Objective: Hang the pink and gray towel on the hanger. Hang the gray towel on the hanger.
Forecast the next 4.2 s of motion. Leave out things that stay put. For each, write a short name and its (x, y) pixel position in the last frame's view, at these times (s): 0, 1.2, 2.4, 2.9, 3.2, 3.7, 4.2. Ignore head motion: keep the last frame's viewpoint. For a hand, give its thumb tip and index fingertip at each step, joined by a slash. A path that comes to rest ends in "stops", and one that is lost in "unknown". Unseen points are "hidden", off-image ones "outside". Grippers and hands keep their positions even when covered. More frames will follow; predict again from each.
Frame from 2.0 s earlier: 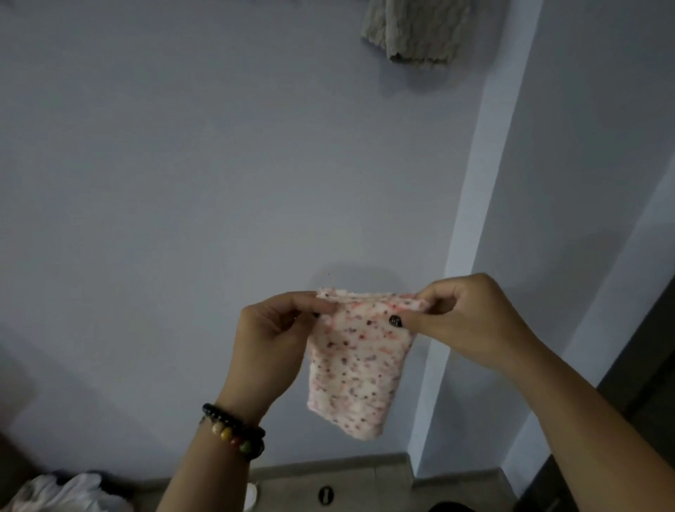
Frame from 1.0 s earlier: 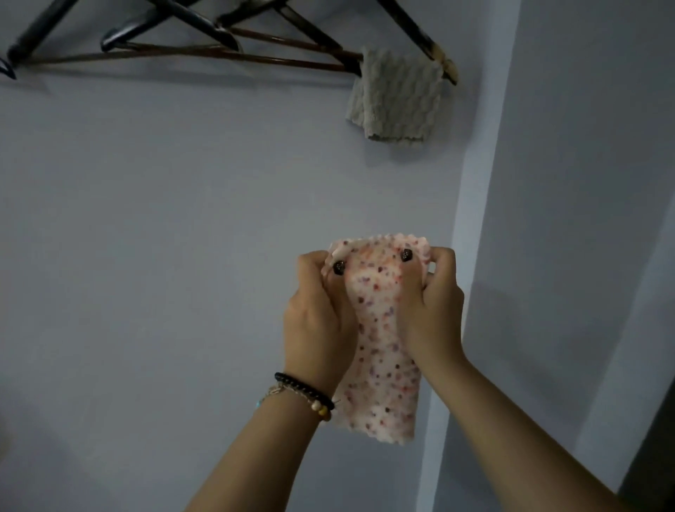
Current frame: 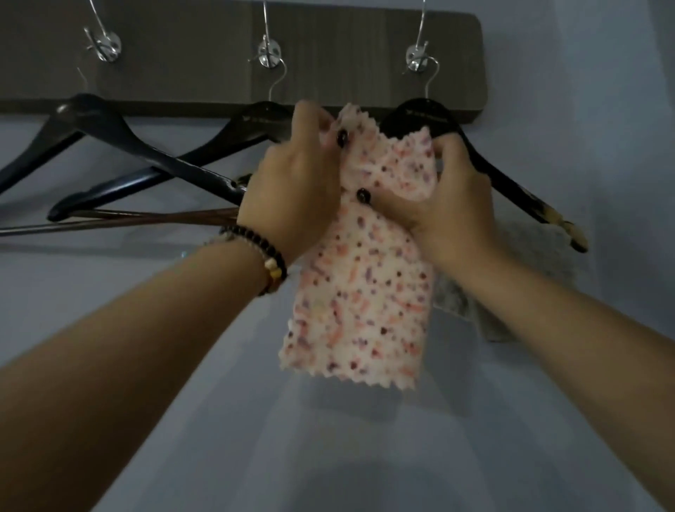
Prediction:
pink speckled towel: (367, 259) (376, 229) (284, 250) (221, 296) (266, 315) hidden hidden
left hand: (338, 126)/(329, 127) (334, 138)/(324, 135) (297, 249)/(313, 231) (273, 246)/(259, 252) (311, 283)/(294, 290) (279, 323)/(239, 299) unknown
right hand: (356, 187)/(408, 154) (399, 180)/(419, 152) (309, 203)/(320, 205) (289, 216)/(288, 197) (332, 241)/(328, 214) (400, 303)/(397, 216) unknown

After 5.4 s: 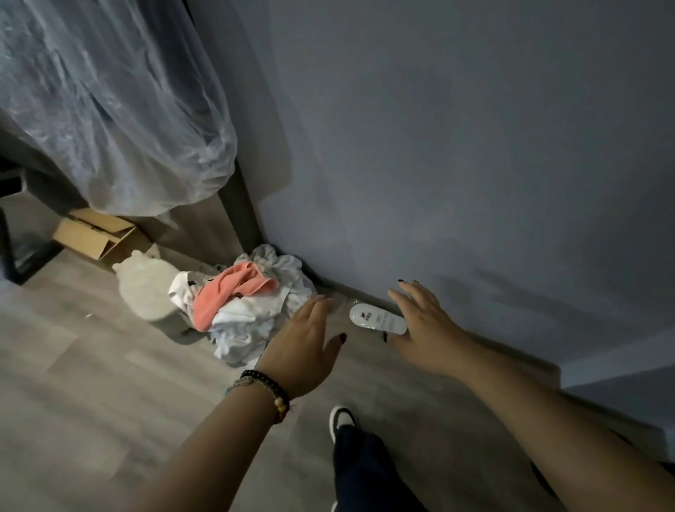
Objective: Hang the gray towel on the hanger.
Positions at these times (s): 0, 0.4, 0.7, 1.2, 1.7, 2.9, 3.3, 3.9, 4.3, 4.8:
gray fluffy towel: hidden hidden (211, 272) (211, 272) (211, 272) (211, 272) (211, 270) (222, 260) (218, 252) (207, 210)
gray fluffy towel: hidden (257, 262) (257, 262) (257, 262) (257, 262) (257, 276) (256, 278) (262, 277) (241, 261) (226, 213)
left hand: (346, 332)/(334, 293) (264, 282)/(256, 259) (225, 261)/(221, 244) (220, 266)/(218, 250) (246, 273)/(243, 261) (217, 276)/(209, 266) (224, 280)/(221, 267) (218, 259)/(218, 261) (210, 246)/(212, 245) (206, 179)/(207, 178)
right hand: (383, 330)/(389, 283) (299, 278)/(304, 249) (259, 255)/(264, 237) (268, 250)/(274, 248) (270, 273)/(272, 269) (231, 263)/(227, 256) (233, 282)/(233, 268) (233, 270)/(233, 273) (244, 247)/(242, 252) (210, 198)/(208, 184)

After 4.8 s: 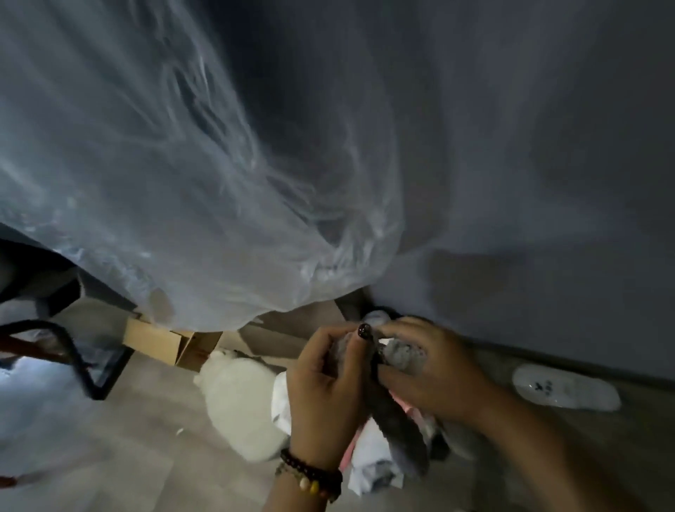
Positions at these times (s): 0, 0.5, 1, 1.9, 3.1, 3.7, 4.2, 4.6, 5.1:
gray fluffy towel: (388, 412) outside hidden hidden hidden hidden hidden hidden hidden

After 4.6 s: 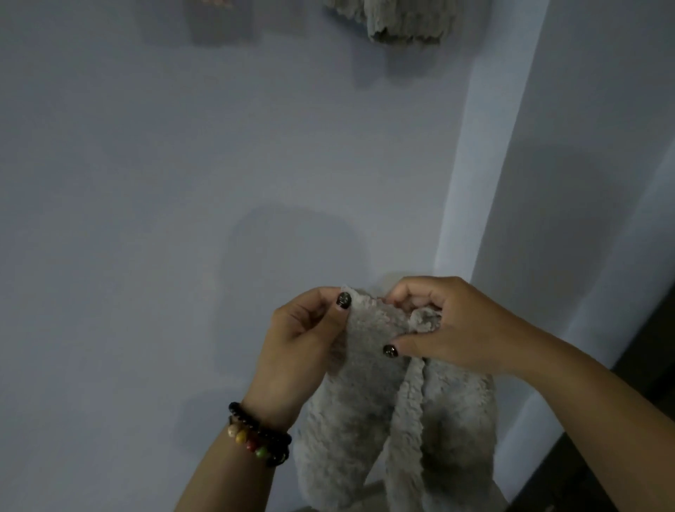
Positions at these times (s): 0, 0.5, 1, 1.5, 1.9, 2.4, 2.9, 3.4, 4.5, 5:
gray fluffy towel: (348, 401) (318, 323) (303, 330) (315, 337) (342, 293) (322, 264) (225, 130) outside outside outside
gray fluffy towel: (448, 428) (436, 351) (407, 361) (418, 363) (423, 420) (455, 406) (390, 252) (408, 156) (366, 69) (445, 25)
left hand: (342, 294)/(362, 307) (278, 239)/(290, 249) (259, 250)/(260, 265) (341, 235)/(341, 249) (349, 163)/(350, 177) (335, 135)/(332, 134) (323, 10)/(317, 6) outside outside outside
right hand: (383, 346)/(377, 313) (370, 262)/(379, 255) (344, 249)/(360, 228) (351, 258)/(362, 218) (374, 318)/(374, 308) (403, 323)/(409, 313) (347, 76)/(346, 102) outside outside outside

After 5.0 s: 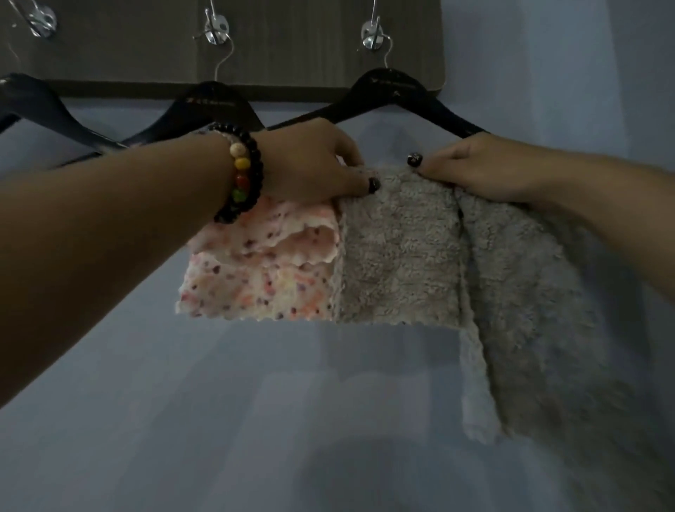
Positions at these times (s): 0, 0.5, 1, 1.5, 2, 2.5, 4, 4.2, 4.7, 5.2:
pink speckled towel: (266, 259) (266, 259) (266, 259) (254, 242) (259, 236) (258, 246) (271, 296) stops
gray fluffy towel: (399, 248) (366, 247) (353, 347) stops
gray fluffy towel: (533, 338) (524, 350) (411, 437) (328, 423) (310, 417) (324, 439) outside outside hidden hidden
left hand: (380, 174)/(367, 180) (337, 188)/(326, 163) (213, 239)/(207, 227) (203, 235)/(198, 237) (221, 246)/(223, 263) (206, 264)/(220, 287) outside outside unknown
right hand: (410, 159)/(405, 189) (373, 187)/(398, 198) (305, 262)/(312, 267) (279, 246)/(306, 271) (293, 253)/(285, 265) (289, 287)/(293, 290) (209, 489)/(292, 436) outside unknown

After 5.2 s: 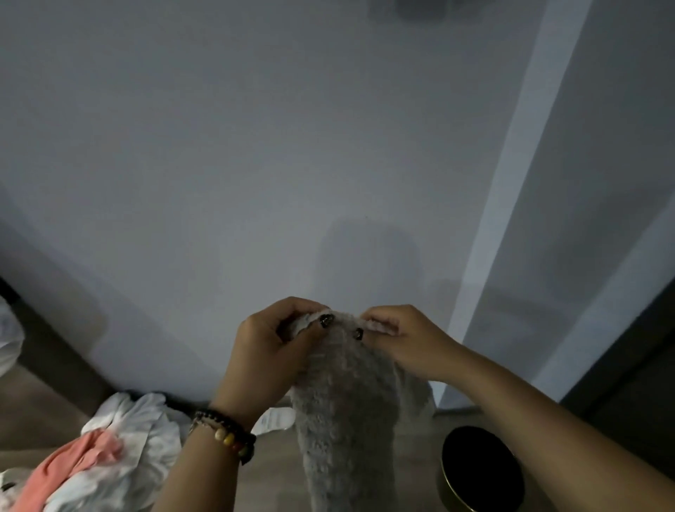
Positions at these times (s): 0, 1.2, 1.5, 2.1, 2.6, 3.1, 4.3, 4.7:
gray fluffy towel: (350, 406) (391, 424) (374, 396) (354, 391) (304, 401) (256, 356) (193, 235) (211, 119)
left hand: (320, 320)/(329, 315) (336, 362)/(352, 364) (327, 338)/(345, 339) (333, 302)/(360, 304) (283, 307)/(311, 301) (233, 293)/(250, 299) (159, 119)/(161, 137) outside
right hand: (358, 332)/(360, 340) (439, 393)/(403, 384) (410, 369)/(395, 361) (374, 310)/(369, 307) (309, 294)/(318, 300) (294, 326)/(322, 337) (207, 148)/(237, 183) (226, 45)/(222, 45)

